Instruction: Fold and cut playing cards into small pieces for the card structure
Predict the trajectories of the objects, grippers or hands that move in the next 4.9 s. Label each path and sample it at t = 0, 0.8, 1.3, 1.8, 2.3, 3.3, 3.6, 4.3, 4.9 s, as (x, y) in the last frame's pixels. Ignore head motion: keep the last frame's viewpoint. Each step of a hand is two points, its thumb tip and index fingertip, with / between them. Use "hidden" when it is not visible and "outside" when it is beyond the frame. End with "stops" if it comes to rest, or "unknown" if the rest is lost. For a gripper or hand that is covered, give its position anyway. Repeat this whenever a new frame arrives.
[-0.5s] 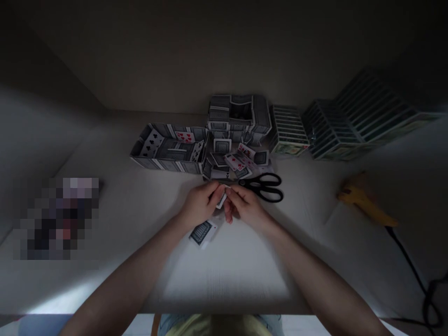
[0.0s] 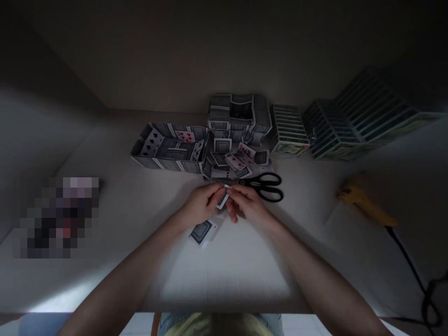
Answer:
red diamond playing card piece: (223, 199) (227, 196) (225, 194) (227, 196) (226, 196) (224, 188) (226, 191) (224, 194) (223, 187)
left hand: (224, 192)/(222, 201) (226, 193)/(220, 204) (221, 185)/(214, 196) (225, 189)/(221, 201) (224, 193)/(220, 204) (219, 183)/(216, 194) (225, 188)/(221, 194) (223, 184)/(217, 194) (217, 182)/(215, 195)
right hand: (227, 189)/(229, 202) (232, 188)/(235, 200) (228, 196)/(230, 206) (228, 192)/(229, 203) (228, 193)/(234, 206) (230, 191)/(229, 200) (230, 193)/(229, 201) (227, 200)/(231, 212) (230, 191)/(227, 196)

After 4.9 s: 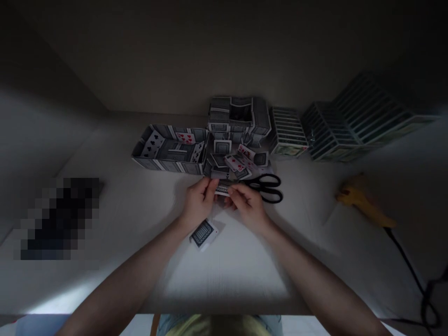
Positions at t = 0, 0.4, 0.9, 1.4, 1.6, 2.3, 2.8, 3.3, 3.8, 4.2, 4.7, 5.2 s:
red diamond playing card piece: (223, 189) (224, 196) (221, 190) (224, 190) (224, 197) (225, 199) (224, 195) (222, 189) (224, 190) (225, 189) (213, 181) (208, 176)
left hand: (217, 183)/(214, 196) (222, 190)/(217, 200) (212, 178)/(208, 192) (219, 184)/(215, 195) (224, 190)/(219, 197) (224, 189)/(216, 198) (224, 187)/(218, 199) (216, 178)/(214, 188) (224, 188)/(225, 185) (224, 187)/(221, 195) (213, 181)/(209, 194) (208, 179)/(208, 189)
right hand: (230, 192)/(227, 197) (226, 195)/(226, 198) (232, 195)/(232, 198) (227, 193)/(228, 201) (226, 196)/(231, 207) (227, 199)/(232, 210) (230, 191)/(229, 195) (223, 198)/(223, 187) (231, 191)/(227, 194) (232, 189)/(230, 194) (260, 191)/(249, 184) (267, 196)/(259, 184)

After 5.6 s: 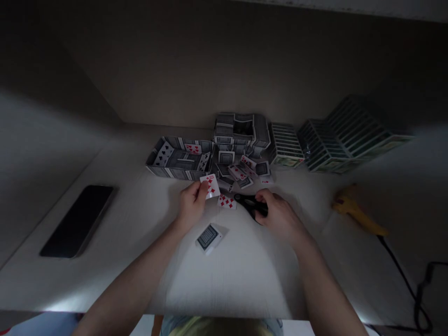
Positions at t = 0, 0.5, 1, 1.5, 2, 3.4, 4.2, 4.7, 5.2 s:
red diamond playing card piece: (209, 186) (202, 186) (193, 182) (198, 181) (200, 183) (211, 187) stops
black-handled scissors: (246, 203) (243, 206) (245, 202) (237, 212) (235, 211) (225, 220) stops
left hand: (207, 184)/(207, 197) (197, 184)/(196, 198) (186, 183)/(187, 195) (192, 182)/(193, 196) (195, 183)/(195, 198) (211, 190)/(210, 203) stops
right hand: (259, 211)/(256, 200) (253, 216)/(250, 198) (239, 214)/(245, 206) (242, 229)/(239, 219) (248, 229)/(229, 213) (232, 233)/(222, 227) (230, 233)/(222, 224) stops

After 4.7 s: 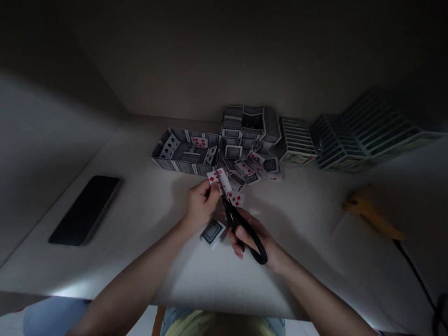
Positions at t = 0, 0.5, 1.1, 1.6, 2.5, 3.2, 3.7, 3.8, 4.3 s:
red diamond playing card piece: (219, 181) (219, 182) (219, 182) (217, 183) (218, 184) (217, 184) (215, 186) stops
left hand: (218, 184)/(216, 197) (217, 184)/(216, 197) (218, 184)/(216, 197) (213, 180)/(216, 189) (213, 181)/(216, 190) (213, 181)/(215, 191) (205, 173)/(216, 178) (202, 170)/(219, 171) (205, 174)/(216, 172)
right hand: (237, 228)/(227, 219) (237, 228)/(227, 218) (233, 226)/(228, 220) (232, 228)/(226, 221) (231, 228)/(226, 224) (229, 228)/(226, 226) (226, 233)/(229, 232) (225, 233)/(227, 233) (223, 233)/(223, 231)

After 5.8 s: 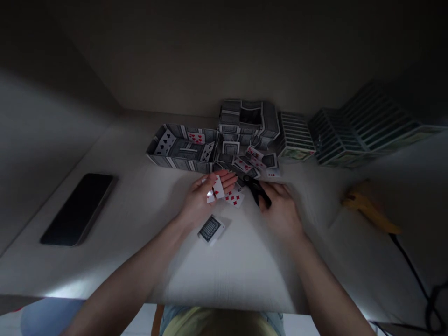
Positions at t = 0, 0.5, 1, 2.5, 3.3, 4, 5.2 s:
red diamond playing card piece: (215, 189) (225, 200) (236, 193) (228, 187) (219, 178) (209, 172) (210, 171)
black-handled scissors: (253, 186) (258, 187) (258, 187) (256, 187) (248, 193) (241, 202) (231, 215)
left hand: (218, 175)/(226, 171) (226, 181)/(241, 186) (237, 196)/(238, 203) (233, 193)/(227, 203) (220, 183)/(220, 193) (209, 178)/(209, 191) (211, 176)/(212, 189)
right hand: (262, 196)/(258, 182) (231, 208)/(229, 216) (237, 201)/(236, 213) (259, 195)/(255, 193) (254, 206)/(260, 186) (254, 220)/(240, 206) (229, 227)/(237, 229)

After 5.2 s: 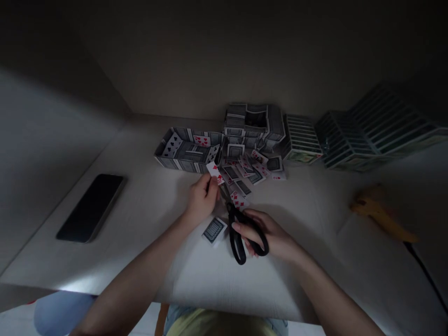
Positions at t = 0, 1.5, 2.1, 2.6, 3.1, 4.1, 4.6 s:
right hand: (233, 228)/(242, 231) (238, 221)/(227, 219) (235, 221)/(227, 219) (234, 221)/(227, 220) stops

